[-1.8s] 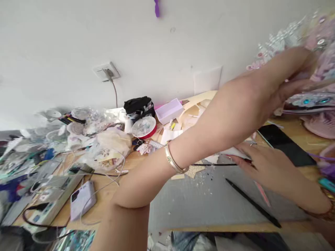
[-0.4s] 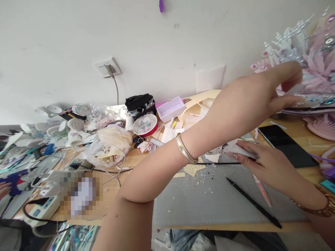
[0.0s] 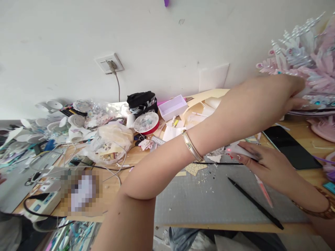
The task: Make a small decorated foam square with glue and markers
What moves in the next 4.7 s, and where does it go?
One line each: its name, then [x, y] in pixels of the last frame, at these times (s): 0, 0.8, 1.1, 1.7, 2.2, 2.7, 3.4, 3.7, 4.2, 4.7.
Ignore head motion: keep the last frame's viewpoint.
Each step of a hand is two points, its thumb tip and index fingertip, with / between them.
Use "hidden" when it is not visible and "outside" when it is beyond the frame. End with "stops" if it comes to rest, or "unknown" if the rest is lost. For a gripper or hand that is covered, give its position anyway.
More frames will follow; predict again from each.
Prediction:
white hot glue gun: [237, 149] [243, 131] [242, 131] [243, 131] [239, 135] [244, 132] [238, 136] [236, 137] [233, 140] [237, 139]
white foam square: hidden [199, 144] [200, 144] [201, 137] [201, 140] [200, 141] [202, 145] [202, 146] [198, 143] [198, 141]
left hand: [300, 100]/[288, 111] [194, 144]/[190, 140] [195, 146]/[192, 141] [201, 142]/[196, 136] [205, 146]/[202, 140] [203, 143]/[198, 141] [206, 147]/[202, 144] [202, 146]/[201, 142] [199, 144]/[195, 140] [198, 142]/[193, 138]
right hand: [235, 152]/[232, 145] [246, 138]/[251, 146] [244, 137]/[250, 145] [247, 139]/[253, 150] [242, 143]/[249, 152] [244, 144]/[250, 151] [242, 148]/[249, 154] [241, 150]/[246, 153] [237, 153]/[243, 151] [243, 153]/[258, 160]

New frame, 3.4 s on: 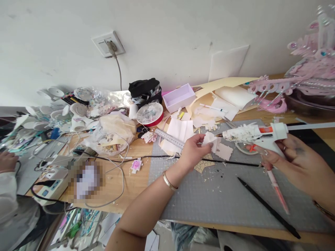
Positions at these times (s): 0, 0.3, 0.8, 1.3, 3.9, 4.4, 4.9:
white hot glue gun: [258, 134] [254, 135] [249, 138] [254, 137] hidden [251, 139] [253, 138]
left hand: [216, 144]/[211, 140] [211, 143]/[210, 138] [209, 140]/[204, 136] [207, 139]/[201, 133] [210, 140]/[201, 136] [215, 142]/[205, 137] [211, 138]/[200, 137]
right hand: [264, 149]/[269, 156] [261, 151]/[263, 153] [256, 154]/[260, 151] [263, 155]/[278, 162] unknown

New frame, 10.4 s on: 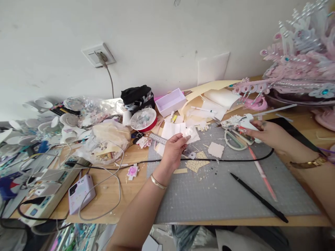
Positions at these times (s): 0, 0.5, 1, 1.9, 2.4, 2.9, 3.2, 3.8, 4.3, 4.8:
white foam square: [191, 135] [194, 137] [194, 138] [197, 138] [201, 145] stops
beige notched foam square: [216, 150] [216, 150] [215, 145] [212, 151] [206, 149] [204, 149] [205, 148] [205, 146] [203, 145] [201, 145]
left hand: [192, 137]/[183, 136] [196, 140]/[187, 139] [197, 140]/[188, 139] [196, 142]/[194, 139] [207, 151]/[201, 146] [207, 152]/[202, 145] [208, 150]/[204, 145] [205, 151]/[203, 143] [208, 150]/[199, 142] [206, 148]/[197, 140]
right hand: [238, 130]/[245, 129] [224, 145]/[223, 141] [215, 144]/[216, 142] [221, 146]/[214, 148] [210, 144]/[209, 144] [207, 143]/[209, 143] [206, 142]/[213, 138] [205, 142]/[215, 134] [208, 142]/[214, 135] [208, 139]/[208, 137]

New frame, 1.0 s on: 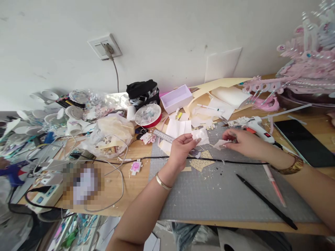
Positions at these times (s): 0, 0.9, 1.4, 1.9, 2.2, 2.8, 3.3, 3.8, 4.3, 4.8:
white foam square: [200, 137] [203, 136] [208, 144] [207, 144] [208, 144] [210, 143] [210, 142] [209, 144] [205, 141] [206, 143]
beige notched foam square: [221, 144] [221, 150] [213, 148] [212, 148] [212, 147] [213, 145] [211, 144] [209, 144] [206, 141] [207, 142]
left hand: [204, 139]/[193, 137] [202, 141]/[200, 137] [214, 151]/[207, 145] [215, 151]/[209, 144] [216, 150]/[211, 144] [212, 150]/[209, 142] [216, 149]/[206, 141] [213, 148]/[204, 139] [209, 145]/[199, 136] [210, 148]/[202, 137]
right hand: [221, 144]/[222, 142] [230, 146]/[223, 148] [218, 143]/[216, 143] [215, 142]/[216, 143] [213, 141]/[220, 138] [212, 141]/[222, 133] [215, 142]/[222, 134] [217, 139]/[215, 136] [226, 129]/[223, 129] [216, 146]/[221, 146]

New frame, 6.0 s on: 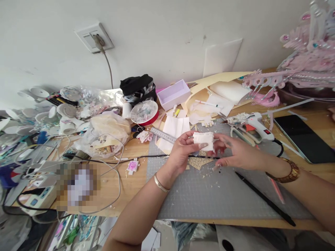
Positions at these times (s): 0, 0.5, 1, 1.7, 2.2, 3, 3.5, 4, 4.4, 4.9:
white foam square: [204, 141] [190, 132] [205, 140] [215, 136] [201, 139] [211, 148] [211, 147] [215, 151] [212, 147] [204, 140]
beige notched foam square: [204, 142] [191, 133] [205, 141] [215, 137] [201, 141] [212, 151] [212, 148] [215, 152] [212, 148] [205, 141]
left hand: [207, 145]/[198, 134] [193, 134]/[185, 130] [206, 146]/[191, 133] [213, 148]/[201, 137] [204, 137]/[202, 144] [218, 151]/[216, 152] [207, 149]/[210, 145] [210, 153]/[212, 151] [210, 150]/[211, 147] [207, 142]/[206, 139]
right hand: [213, 162]/[203, 142] outside/[282, 113] [214, 148]/[210, 132] [222, 137]/[219, 136] [221, 147]/[212, 138] [215, 142]/[212, 141] [215, 146]/[215, 143] [214, 147]/[215, 149] [213, 150]/[211, 143] [221, 136]/[214, 133]

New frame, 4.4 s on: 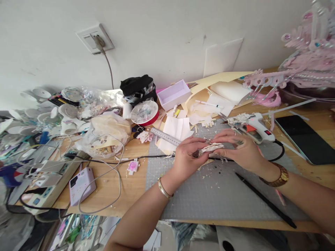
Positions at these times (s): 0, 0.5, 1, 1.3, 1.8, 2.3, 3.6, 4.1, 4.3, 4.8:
white foam square: [211, 148] [204, 141] [208, 149] [201, 142] [208, 145] [196, 136] [199, 142] [198, 137] [198, 139] [202, 144]
beige notched foam square: [212, 149] [204, 142] [208, 149] [202, 143] [208, 145] [197, 137] [200, 143] [198, 138] [198, 140] [202, 145]
left hand: [209, 151]/[211, 148] [206, 143]/[206, 140] [211, 150]/[212, 146] [204, 143]/[203, 140] [213, 147]/[209, 143] [199, 136]/[196, 134] [207, 142]/[201, 142] [203, 138]/[199, 136] [203, 139]/[200, 136] [210, 145]/[204, 142]
right hand: [212, 151]/[211, 144] [221, 136]/[213, 133] [217, 145]/[223, 158] [241, 124]/[248, 140] [217, 141]/[224, 152] [244, 115]/[252, 138] [232, 144]/[231, 152] [220, 144]/[223, 132] [216, 144]/[221, 145] [219, 136]/[224, 139]

